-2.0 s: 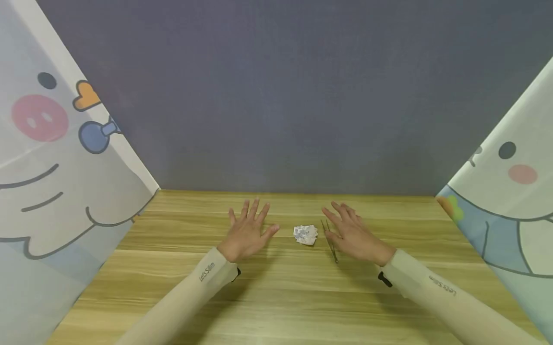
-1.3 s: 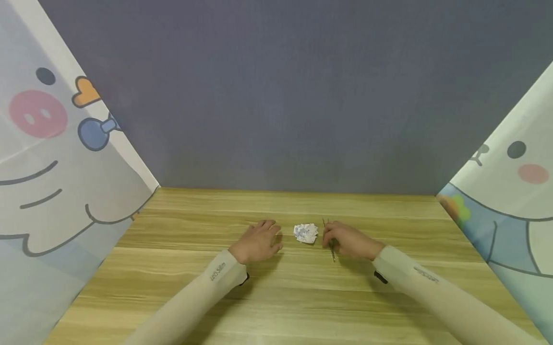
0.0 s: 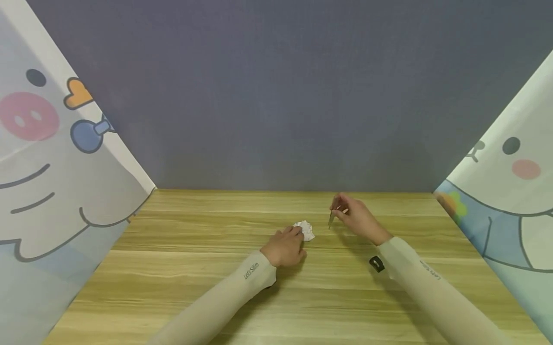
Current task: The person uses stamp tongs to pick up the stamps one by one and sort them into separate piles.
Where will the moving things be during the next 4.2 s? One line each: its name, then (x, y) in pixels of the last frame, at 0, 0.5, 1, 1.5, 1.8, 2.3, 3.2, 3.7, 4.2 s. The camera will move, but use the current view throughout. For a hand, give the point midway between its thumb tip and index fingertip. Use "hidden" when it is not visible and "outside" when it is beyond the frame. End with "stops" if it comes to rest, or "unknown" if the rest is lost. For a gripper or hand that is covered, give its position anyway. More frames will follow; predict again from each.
metal stamp tongs: (333, 212) (338, 213) (329, 209) (320, 210) (323, 207) (346, 196) (366, 199) (362, 204) (362, 202)
small white postage stamp: hidden hidden hidden (303, 226) (305, 223) (315, 210) (340, 214) (344, 220) (343, 220)
right hand: (334, 212) (333, 222) (322, 218) (313, 217) (315, 214) (334, 201) (358, 205) stops

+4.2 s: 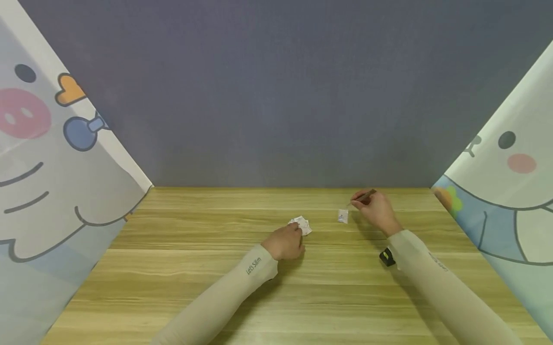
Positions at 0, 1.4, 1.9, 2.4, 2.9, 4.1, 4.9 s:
metal stamp tongs: (361, 198) (317, 208) (323, 203) (348, 190) (361, 189) (358, 197) (321, 211)
small white postage stamp: hidden (302, 223) (303, 219) (322, 206) (334, 205) (340, 214) hidden
right hand: (355, 203) (309, 216) (316, 208) (340, 196) (352, 195) (355, 200) (316, 218)

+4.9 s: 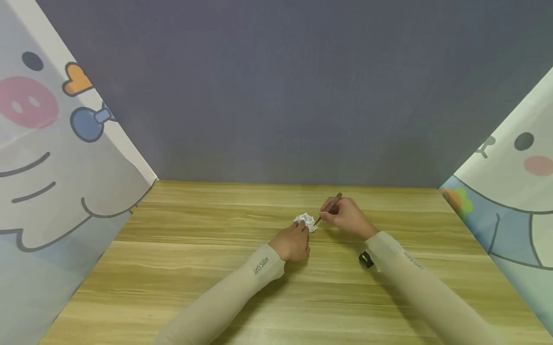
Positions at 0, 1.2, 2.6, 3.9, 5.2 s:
metal stamp tongs: (328, 209) (321, 201) (324, 186) (266, 191) (254, 197)
small white postage stamp: hidden (304, 219) (304, 202) (255, 211) (244, 219)
left hand: (309, 242) (308, 242) (297, 243) (242, 219) (240, 228)
right hand: (323, 216) (314, 207) (314, 190) (258, 196) (247, 203)

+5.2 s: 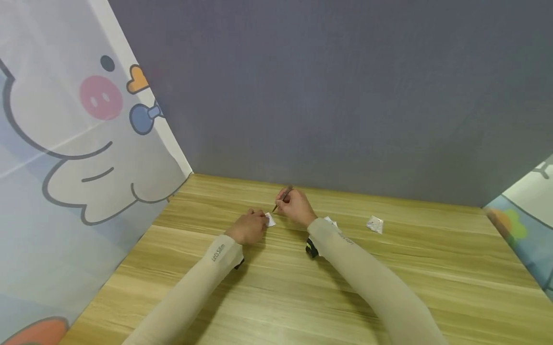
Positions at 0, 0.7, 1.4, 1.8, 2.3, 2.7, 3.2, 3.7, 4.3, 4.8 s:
metal stamp tongs: (282, 199) (330, 196) (346, 205) (348, 203) (346, 205) (350, 193) (353, 185) (331, 181) (303, 187) (284, 194)
small white postage stamp: hidden hidden (324, 223) (324, 223) (323, 220) (323, 206) (320, 197) (302, 196) (283, 202) (268, 211)
right hand: (275, 205) (323, 204) (340, 212) (342, 210) (340, 211) (342, 198) (341, 190) (320, 187) (295, 190) (277, 198)

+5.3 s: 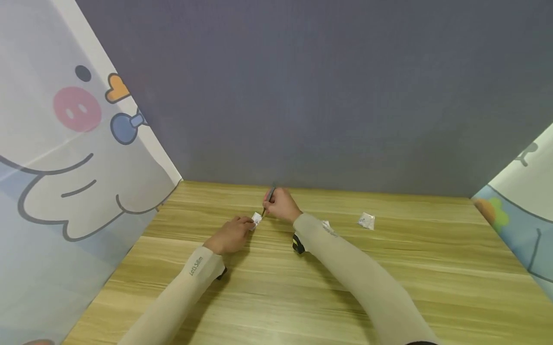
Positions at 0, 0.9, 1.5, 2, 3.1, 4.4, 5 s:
metal stamp tongs: (269, 200) (298, 187) (331, 186) (334, 196) (335, 208) (334, 217) (329, 218)
right hand: (262, 206) (291, 192) (324, 192) (328, 203) (328, 217) (327, 224) (323, 228)

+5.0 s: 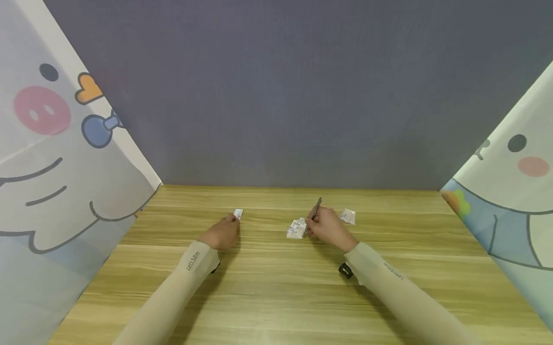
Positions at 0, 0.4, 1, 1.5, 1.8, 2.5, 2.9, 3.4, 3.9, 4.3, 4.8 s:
metal stamp tongs: (313, 216) (319, 208) (361, 194) (362, 194) (360, 194) (341, 199) (326, 207) (324, 207) (321, 202) (325, 193) (328, 186)
small white postage stamp: (299, 226) (303, 224) (337, 209) (350, 214) stops
small white postage stamp: hidden hidden hidden hidden hidden hidden hidden (305, 222) (302, 218) (302, 207) (301, 200)
right hand: (307, 225) (313, 216) (355, 200) (361, 202) (359, 201) (336, 207) (320, 214) (318, 214) (314, 209) (318, 198) (319, 191)

